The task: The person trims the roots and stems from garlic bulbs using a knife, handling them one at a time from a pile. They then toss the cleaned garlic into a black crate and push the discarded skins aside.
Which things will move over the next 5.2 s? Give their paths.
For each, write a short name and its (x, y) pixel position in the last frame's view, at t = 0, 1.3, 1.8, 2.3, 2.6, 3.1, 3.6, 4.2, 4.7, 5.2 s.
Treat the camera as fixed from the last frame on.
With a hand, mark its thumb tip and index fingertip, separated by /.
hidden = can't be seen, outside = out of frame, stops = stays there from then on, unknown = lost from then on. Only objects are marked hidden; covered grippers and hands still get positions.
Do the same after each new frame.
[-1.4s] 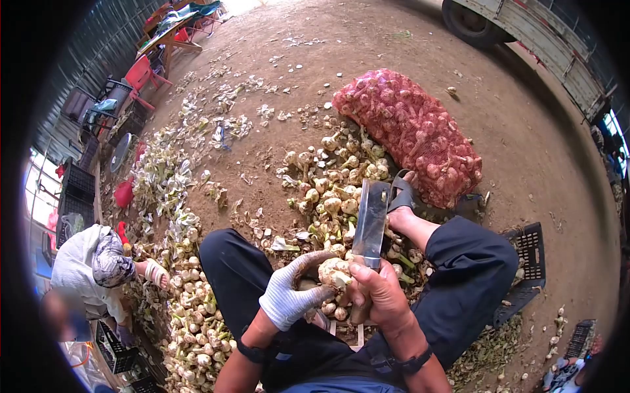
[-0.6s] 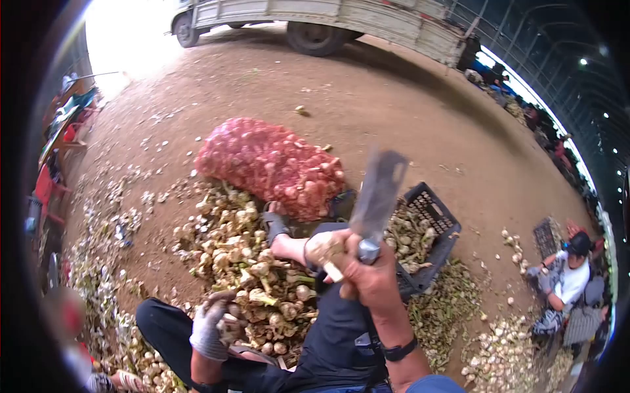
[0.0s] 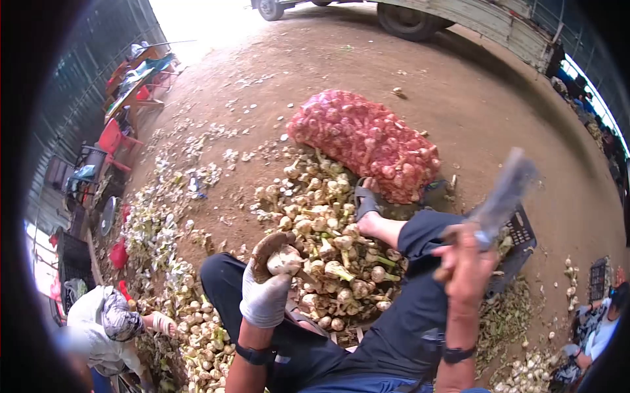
broad-bladed knife: (500, 204) (322, 212) (225, 305) (294, 270) (337, 214) (329, 218) (327, 221) (247, 267) (265, 277) (303, 251)
garlic bulb: (283, 261) (175, 336) (194, 290) (200, 292) hidden hidden hidden hidden hidden hidden
garlic bulb: hidden hidden hidden hidden hidden hidden (279, 238) (242, 240) (258, 257) (259, 258)
left hand: (290, 273)/(281, 237) (157, 332)/(172, 332) (177, 277)/(187, 275) (184, 278)/(188, 275) (172, 365)/(167, 369) (262, 254)/(255, 237) (283, 244)/(275, 235) (252, 253)/(243, 227) (273, 270)/(261, 246) (280, 272)/(263, 242)
right hand: (466, 224)/(456, 232) (313, 230)/(315, 239) (237, 311)/(243, 295) (286, 279)/(297, 281) (319, 236)/(320, 245) (314, 236)/(312, 247) (312, 237)/(311, 249) (270, 274)/(279, 259) (289, 272)/(294, 267) (288, 260)/(299, 261)

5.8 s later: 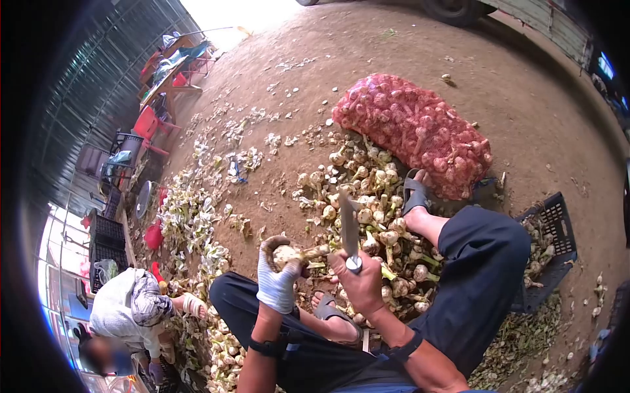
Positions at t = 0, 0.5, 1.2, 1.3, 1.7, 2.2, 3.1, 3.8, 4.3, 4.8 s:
broad-bladed knife: (349, 234) (344, 250) (395, 217) (394, 216) (398, 219) (381, 211) (319, 271) (358, 223) (332, 248) (396, 212)
garlic bulb: (286, 258) (233, 259) hidden hidden hidden hidden hidden hidden hidden hidden
garlic bulb: hidden hidden hidden hidden (349, 216) (329, 196) (311, 251) (281, 254) (282, 257) (172, 341)
left hand: (299, 259)/(287, 242) (231, 255)/(230, 238) (236, 212)/(235, 202) (289, 201)/(288, 191) (357, 226)/(340, 212) (328, 212)/(324, 180) (330, 275)/(314, 240) (304, 268)/(268, 230) (281, 258)/(283, 239) (174, 336)/(169, 334)
right hand: (330, 256)/(333, 261) (335, 267)/(338, 276) (371, 230)/(368, 238) (373, 228)/(368, 237) (376, 229)/(371, 239) (369, 230)/(373, 236) (341, 266)/(350, 262) (342, 247)/(338, 257) (326, 264)/(334, 266) (376, 229)/(374, 240)

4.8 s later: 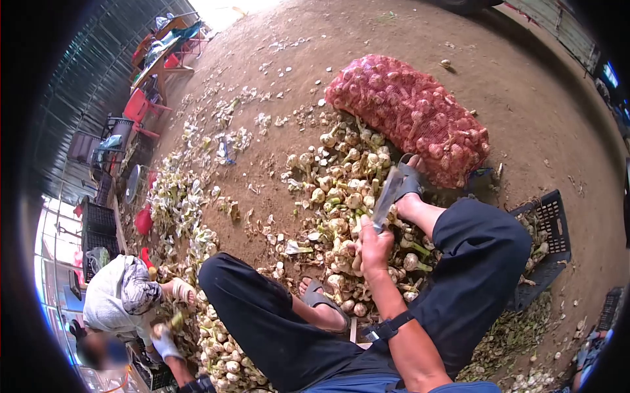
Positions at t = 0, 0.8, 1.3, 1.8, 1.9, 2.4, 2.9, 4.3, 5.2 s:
broad-bladed knife: (387, 199) (387, 204) (390, 204) (340, 205) (325, 218) (296, 256) (313, 245) (346, 231) (416, 186)
garlic bulb: hidden hidden (337, 211) (317, 207) (306, 219) (305, 230) (308, 232) (199, 239) hidden
left hand: (162, 324)/(158, 323) (340, 234)/(326, 218) (343, 219)/(332, 201) (316, 224)/(312, 187) (312, 236)/(306, 196) (318, 256)/(299, 212) (319, 251)/(311, 221) (216, 238)/(215, 230) (373, 248)/(345, 236)
right hand: (365, 217)/(362, 228) (363, 216)/(361, 221) (369, 215)/(363, 223) (347, 231)/(358, 231) (341, 238)/(352, 233) (321, 263)/(332, 255) (338, 245)/(344, 243) (337, 242)/(343, 251) (393, 200)/(394, 203)

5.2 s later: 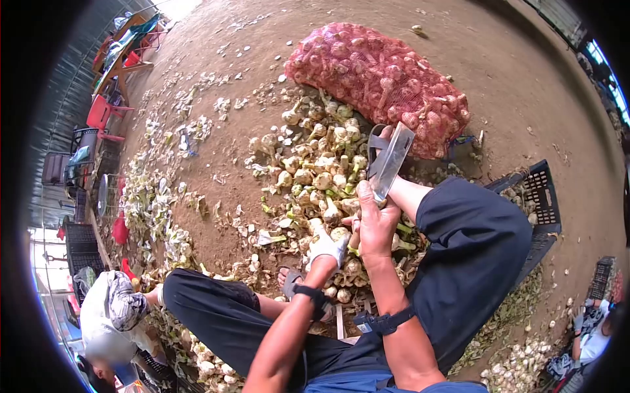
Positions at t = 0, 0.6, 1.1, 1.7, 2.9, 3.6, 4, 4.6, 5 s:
broad-bladed knife: (390, 165) (306, 192) (251, 273) (263, 264) (272, 242) (314, 235) (303, 216) (316, 216) (363, 185)
garlic bulb: (340, 236) (281, 214) (251, 241) (236, 225) (210, 260) hidden hidden hidden hidden
left hand: (348, 233)/(317, 222) (281, 230)/(283, 205) (272, 264)/(253, 228) (244, 235)/(239, 224) (206, 278)/(215, 248) (299, 232)/(292, 221) (290, 214)/(281, 200) (318, 246)/(307, 229) (315, 242)/(301, 221)
right hand: (363, 184)/(364, 186) (318, 220)/(332, 219) (281, 274)/(287, 263) (298, 257)/(303, 256) (267, 260)/(274, 258) (312, 227)/(315, 237) (303, 210)/(309, 217) (308, 213)/(309, 230) (340, 203)/(338, 222)

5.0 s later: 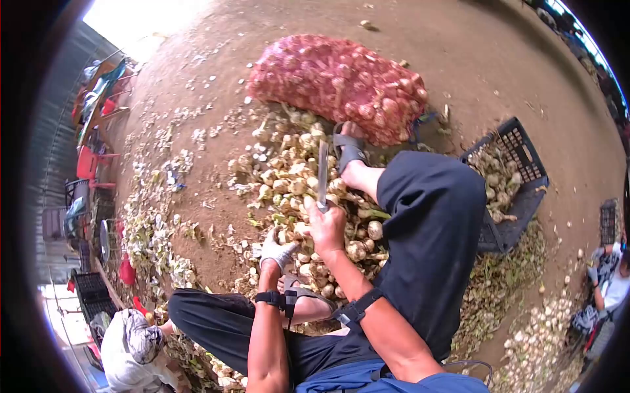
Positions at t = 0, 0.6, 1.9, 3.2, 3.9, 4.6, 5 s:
broad-bladed knife: (323, 179) (285, 191) (241, 254) (254, 253) (245, 268) (246, 267) (278, 210)
garlic bulb: (286, 237) (268, 229) (228, 235) (238, 239) (241, 242) (240, 239) (244, 252)
left hand: (298, 243)/(283, 227) (281, 243)/(267, 217) (253, 253)/(227, 223) (263, 258)/(238, 228) (259, 253)/(238, 225) (256, 251)/(234, 221) (269, 264)/(243, 232)
right hand: (304, 200)/(309, 217) (273, 223)/(274, 227) (268, 245)/(273, 239) (276, 241)/(282, 236) (269, 260)/(270, 249) (267, 258)/(276, 247) (296, 221)/(301, 214)

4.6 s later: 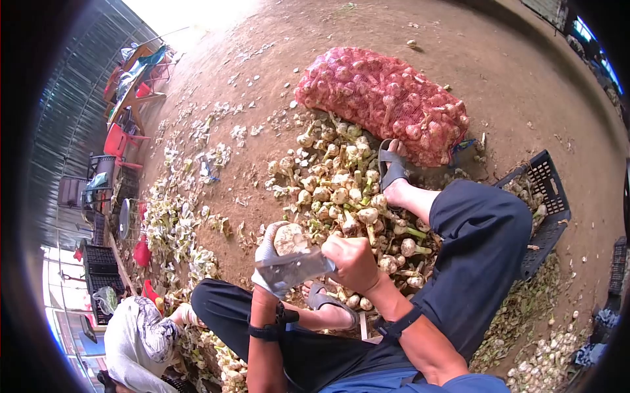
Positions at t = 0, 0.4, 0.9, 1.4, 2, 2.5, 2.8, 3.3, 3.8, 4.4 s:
broad-bladed knife: (295, 268) (329, 217) (305, 255) (334, 213) (322, 241) (352, 220) (351, 209) (356, 204) (312, 223) (292, 262)
garlic bulb: (291, 241) (296, 253) (296, 241) (287, 242) (265, 242) (191, 364) hidden hidden hidden hidden
garlic bulb: hidden hidden hidden hidden hidden hidden hidden (340, 249) (295, 225) (295, 242)
left hand: (307, 254)/(286, 221) (321, 268)/(297, 233) (319, 266)/(300, 231) (301, 253)/(281, 217) (266, 244)/(261, 222) (181, 358)/(170, 354) (224, 290)/(211, 272) (350, 251)/(333, 252) (310, 233)/(296, 215) (309, 252)/(293, 227)
right hand: (318, 262)/(329, 253) (345, 229)/(352, 224) (327, 251)/(332, 243) (316, 240)/(310, 243) (321, 253)/(326, 256) (347, 240)/(352, 243) (345, 231)/(349, 239) (347, 224)/(349, 234) (327, 237)/(337, 234) (320, 257)/(318, 246)

